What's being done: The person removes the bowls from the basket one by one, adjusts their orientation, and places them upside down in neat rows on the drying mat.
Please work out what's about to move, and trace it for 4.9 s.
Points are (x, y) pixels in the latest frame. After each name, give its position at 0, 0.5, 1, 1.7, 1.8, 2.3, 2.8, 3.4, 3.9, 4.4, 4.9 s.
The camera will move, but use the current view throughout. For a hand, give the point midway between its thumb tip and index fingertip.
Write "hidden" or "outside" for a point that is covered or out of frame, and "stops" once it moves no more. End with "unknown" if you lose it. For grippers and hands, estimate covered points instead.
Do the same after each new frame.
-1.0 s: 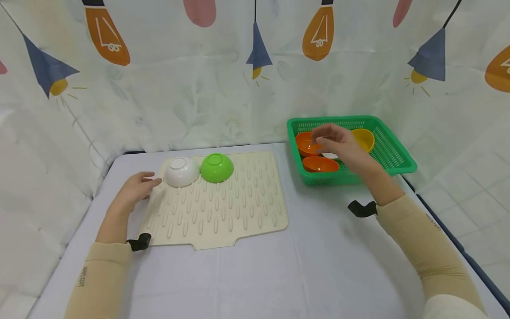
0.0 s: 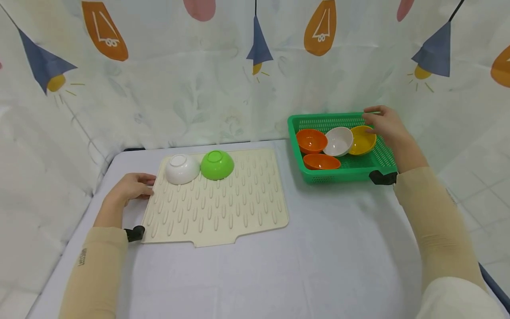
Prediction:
yellow bowl: (363, 140) (363, 140) (361, 141) (368, 139) (369, 137) (362, 125) (322, 124) (283, 148) (262, 166) (257, 173) (253, 177)
left hand: (143, 186) (143, 186) (143, 186) (142, 187) (142, 187) (142, 187) (142, 187) (142, 187) (141, 189) (145, 177) (179, 173)
right hand: (359, 109) (365, 126) (368, 135) (376, 129) (379, 127) (372, 115) (332, 116) (290, 140) (269, 158) (263, 166) (259, 169)

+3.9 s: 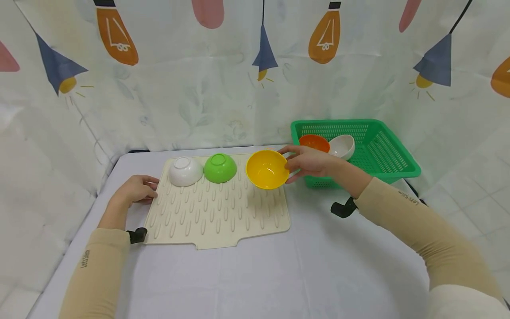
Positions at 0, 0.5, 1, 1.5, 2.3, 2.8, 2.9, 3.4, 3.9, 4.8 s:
yellow bowl: (267, 169) (262, 176) (258, 179) (256, 184) (254, 188) (255, 193) (254, 193) (254, 190) (256, 197) (255, 192)
left hand: (146, 190) (151, 178) (184, 175) (222, 181) (229, 183) (230, 188) (231, 188) (237, 197) (242, 202) (245, 198)
right hand: (273, 161) (267, 169) (262, 172) (262, 178) (259, 179) (260, 175) (260, 175) (258, 177) (252, 182) (254, 180)

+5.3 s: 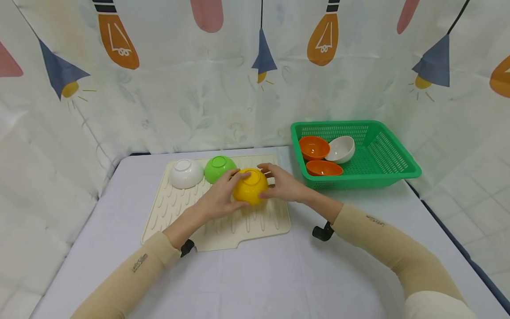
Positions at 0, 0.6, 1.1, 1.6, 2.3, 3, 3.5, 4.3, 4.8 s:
yellow bowl: (250, 187) (250, 173) (251, 167) stops
left hand: (241, 191) (240, 174) (243, 167) (245, 169) (240, 167) (205, 169) (163, 173) (146, 196) (146, 197)
right hand: (249, 182) (247, 173) (249, 166) (250, 168) (248, 170) (273, 152) (317, 127) (363, 115) (349, 130)

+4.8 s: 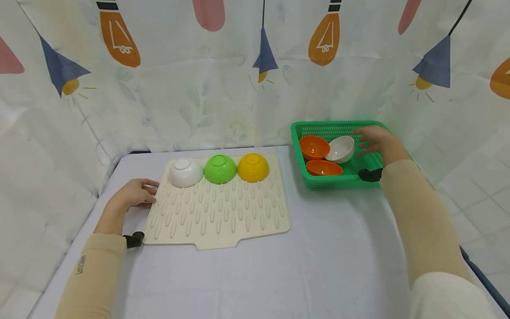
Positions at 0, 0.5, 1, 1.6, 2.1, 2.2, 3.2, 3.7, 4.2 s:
white bowl: (340, 149) (340, 150) (344, 152) (349, 142) (327, 134) (317, 138) (266, 173) (257, 177) (252, 179)
left hand: (146, 195) (145, 196) (145, 196) (145, 196) (146, 195) (146, 195) (148, 192) (187, 178) (219, 173)
right hand: (349, 130) (345, 140) (352, 143) (359, 134) (336, 128) (326, 130) (273, 166) (263, 170) (259, 173)

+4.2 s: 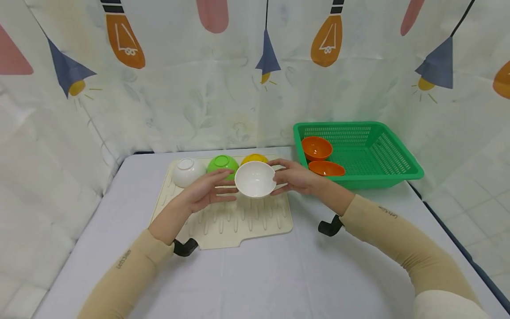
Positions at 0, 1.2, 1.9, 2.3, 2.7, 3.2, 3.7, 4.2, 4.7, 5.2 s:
white bowl: (255, 179) (252, 180) (251, 177) (256, 186) (258, 186) (255, 186) (251, 184) (246, 181) (239, 182) (211, 190)
left hand: (222, 173) (229, 175) (235, 188) (241, 197) (245, 198) (248, 193) (242, 191) (234, 187) (228, 187) (198, 193)
right hand: (262, 173) (258, 168) (256, 168) (254, 172) (255, 175) (255, 174) (253, 180) (247, 179) (237, 183) (206, 193)

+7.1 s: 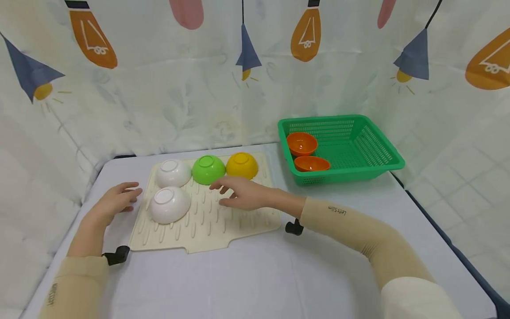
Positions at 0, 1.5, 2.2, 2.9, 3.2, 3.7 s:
orange bowl: (312, 164) (312, 164) (310, 164) (314, 164) (321, 159) (316, 142)
left hand: (126, 187) (132, 202) stops
right hand: (205, 197) (308, 136) (313, 158) (317, 157) (322, 150) (320, 132)

